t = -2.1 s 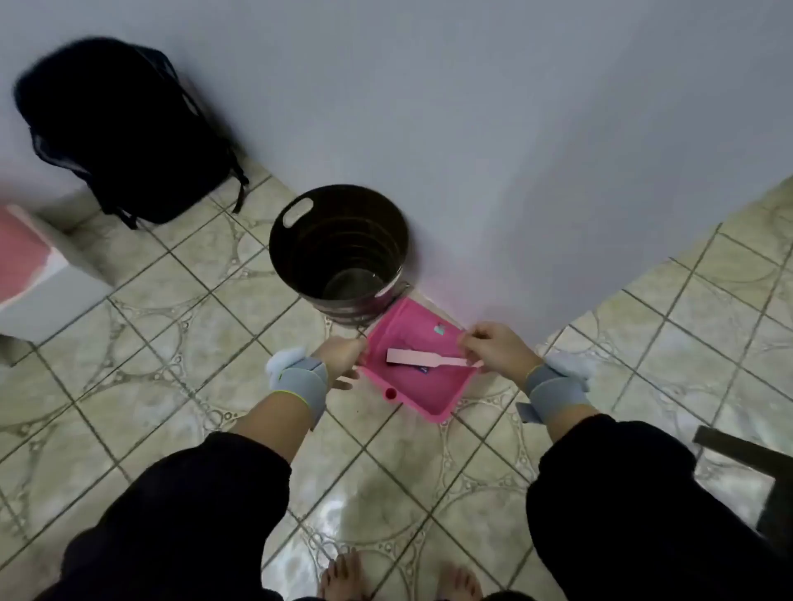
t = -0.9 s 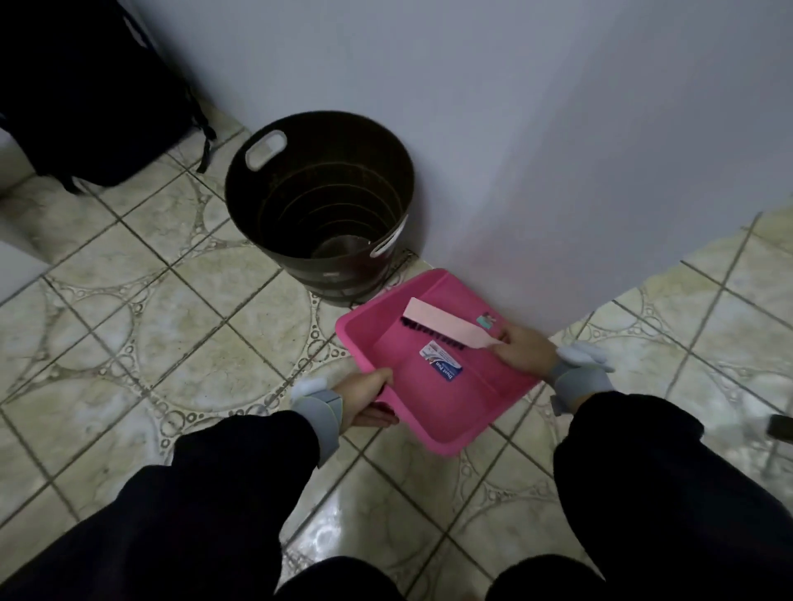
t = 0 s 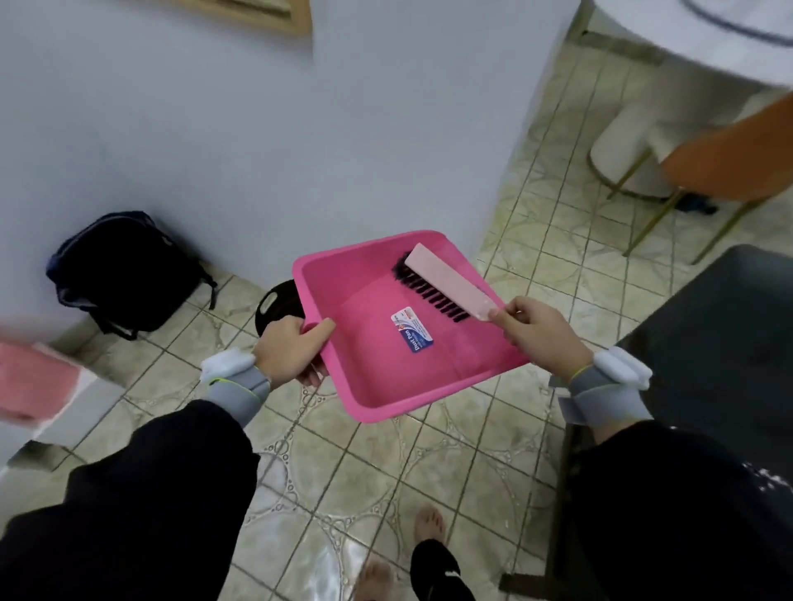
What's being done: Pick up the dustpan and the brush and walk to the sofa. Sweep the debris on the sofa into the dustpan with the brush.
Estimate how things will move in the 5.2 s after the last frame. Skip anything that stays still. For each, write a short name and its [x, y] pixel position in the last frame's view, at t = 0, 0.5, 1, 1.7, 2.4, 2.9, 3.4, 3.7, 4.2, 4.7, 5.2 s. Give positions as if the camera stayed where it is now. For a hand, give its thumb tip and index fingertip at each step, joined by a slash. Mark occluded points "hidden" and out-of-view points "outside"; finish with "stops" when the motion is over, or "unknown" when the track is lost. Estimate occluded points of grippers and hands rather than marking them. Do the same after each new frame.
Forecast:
pink dustpan: [406, 325] [614, 437] outside outside hidden hidden hidden hidden hidden outside outside
pink hand brush with black bristles: [449, 285] [767, 452] outside hidden hidden hidden hidden hidden hidden hidden hidden
left hand: [333, 323]/[331, 360] [568, 387]/[546, 416] outside unknown
right hand: [488, 311]/[502, 328] outside outside unknown

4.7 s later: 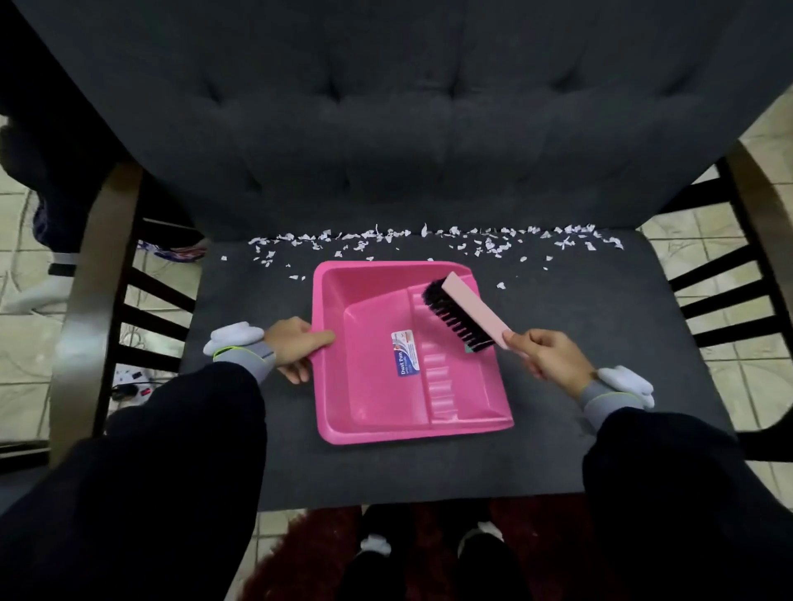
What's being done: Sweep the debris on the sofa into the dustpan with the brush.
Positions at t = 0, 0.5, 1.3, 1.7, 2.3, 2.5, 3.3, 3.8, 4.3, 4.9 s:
pink dustpan: [406, 353] [398, 362] [384, 384] stops
pink hand brush with black bristles: [471, 312] [450, 315] [555, 262] [665, 237] [529, 256] [583, 238] [656, 229] [545, 240] [664, 223] [559, 227]
left hand: [332, 337]/[323, 356] [324, 347]/[315, 364] [432, 245]/[415, 246] [488, 253]/[486, 251] [476, 246]/[477, 246] [465, 248]/[467, 249] [473, 249]/[481, 249] [473, 248]/[483, 248] [476, 244]/[488, 244] [463, 243]/[477, 240]
right hand: [503, 332]/[525, 356] [478, 335]/[500, 357] [570, 305]/[570, 309] [671, 277]/[676, 274] [556, 289]/[552, 274] [598, 276]/[600, 264] [650, 270]/[658, 268] [566, 284]/[568, 260] [637, 246]/[639, 248] [570, 262]/[566, 244]

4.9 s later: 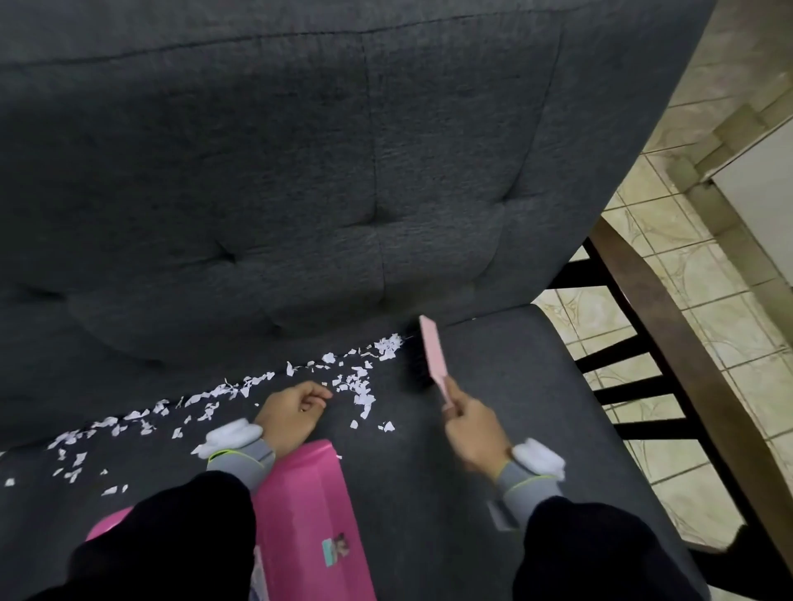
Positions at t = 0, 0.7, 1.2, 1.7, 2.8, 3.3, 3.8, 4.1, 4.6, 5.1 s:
pink dustpan: [292, 530] [292, 530] [292, 530] [292, 530] [292, 530] [292, 530] [292, 530] [292, 530] [292, 530] [286, 581]
pink hand brush with black bristles: [431, 354] [414, 375] [405, 414] [455, 378] [416, 397] [517, 318] [390, 365] [453, 358] [370, 397] [343, 435]
left hand: [318, 404]/[333, 398] [285, 435]/[301, 429] [265, 455]/[283, 449] [269, 469]/[285, 462] [261, 464]/[280, 459] [310, 398]/[326, 396] [294, 401]/[312, 397] [266, 420]/[283, 417] [204, 477]/[226, 466] [190, 521]/[203, 502]
right hand: [450, 402]/[445, 370] [434, 438]/[434, 391] [421, 499]/[435, 443] [462, 443]/[470, 398] [433, 467]/[439, 419] [496, 364]/[522, 340] [406, 414]/[406, 379] [457, 419]/[466, 379] [389, 470]/[396, 419] [354, 515]/[367, 460]

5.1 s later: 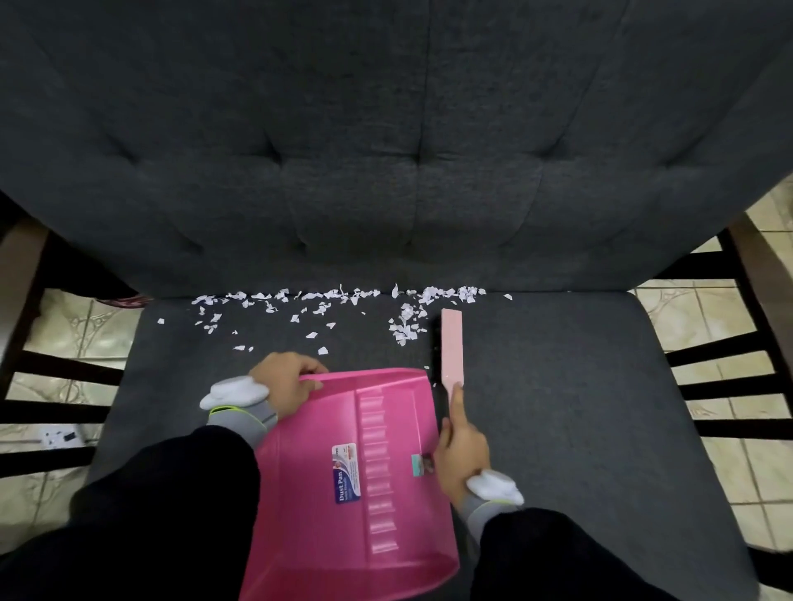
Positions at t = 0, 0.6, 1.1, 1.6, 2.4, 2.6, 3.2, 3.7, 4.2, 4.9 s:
pink dustpan: [344, 477] [347, 520] [345, 513] [364, 517] [481, 428] [479, 425] [470, 423] stops
pink hand brush with black bristles: [451, 351] [459, 359] [436, 339] [434, 347] [530, 287] [491, 282] [287, 307] [192, 336] [209, 334] [208, 337]
left hand: [321, 380]/[329, 371] [318, 414]/[326, 401] [303, 413]/[309, 401] [345, 415]/[348, 405] [462, 337]/[464, 312] [428, 333]/[434, 309] [133, 340]/[147, 336] [115, 362]/[134, 355] [110, 366]/[128, 358] [90, 369]/[110, 359]
right hand: [449, 418]/[468, 378] [463, 433]/[472, 388] [464, 410]/[463, 367] [461, 414]/[467, 369] [556, 356]/[555, 315] [522, 355]/[518, 312] [279, 385]/[291, 344] [215, 393]/[218, 357] [224, 392]/[232, 359] [230, 391]/[233, 361]

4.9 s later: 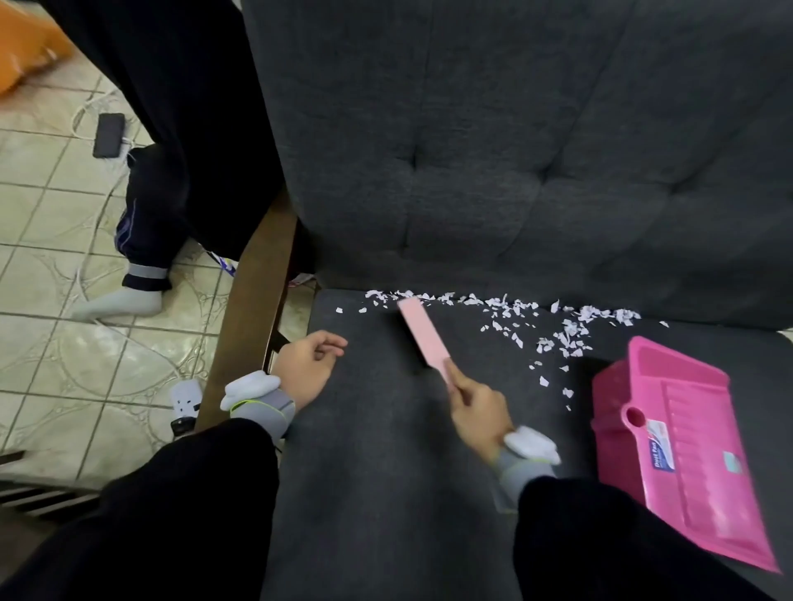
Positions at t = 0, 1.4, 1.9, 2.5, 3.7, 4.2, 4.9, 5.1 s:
pink hand brush with black bristles: [424, 333] [390, 297] [513, 311] [384, 302] [455, 329] [493, 338] [579, 369] [530, 395]
left hand: [328, 351]/[343, 344] [336, 336]/[352, 329] [354, 346]/[371, 341] [363, 341]/[367, 318] [374, 339]/[382, 325] [404, 348]/[417, 338] [448, 362]/[462, 353] [459, 365]/[472, 357]
right hand: [451, 387]/[444, 358] [430, 320]/[419, 305] [548, 336]/[540, 324] [433, 316]/[431, 320] [488, 357]/[494, 377] [526, 374]/[526, 396] [616, 414]/[602, 436] [578, 436]/[570, 456]

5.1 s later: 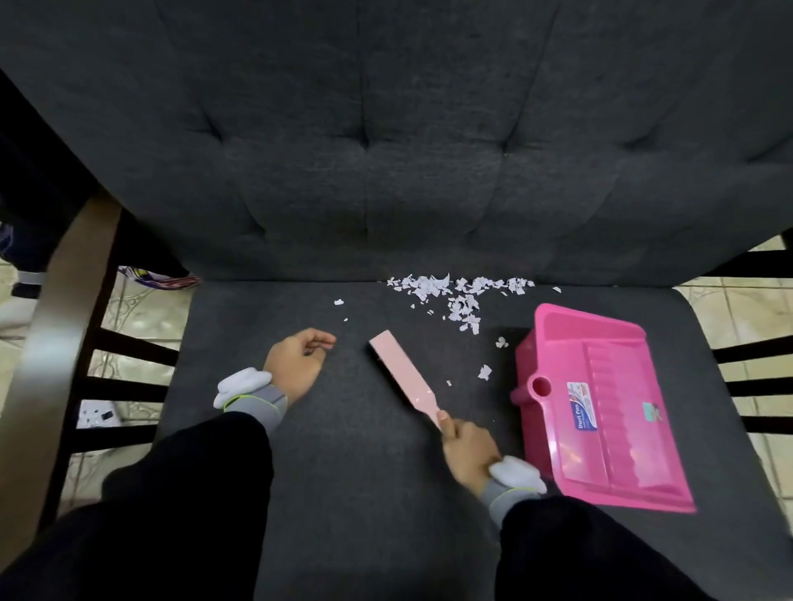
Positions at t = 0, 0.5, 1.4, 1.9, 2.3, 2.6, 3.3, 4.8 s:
pink hand brush with black bristles: [404, 373] [352, 321] [313, 309] [305, 280] [432, 287] [337, 313] [345, 320] [429, 282]
left hand: [315, 350]/[332, 340] [277, 349]/[297, 338] [248, 334]/[267, 328] [237, 320]/[255, 315] [249, 325]/[266, 321] [258, 331]/[275, 327] [281, 348]/[297, 342] [285, 316]/[288, 295]
right hand: [445, 411]/[445, 430] [377, 365]/[381, 382] [341, 342]/[341, 367] [338, 282]/[364, 290] [463, 299]/[489, 317] [365, 342]/[380, 360] [368, 354]/[374, 374] [457, 282]/[495, 300]

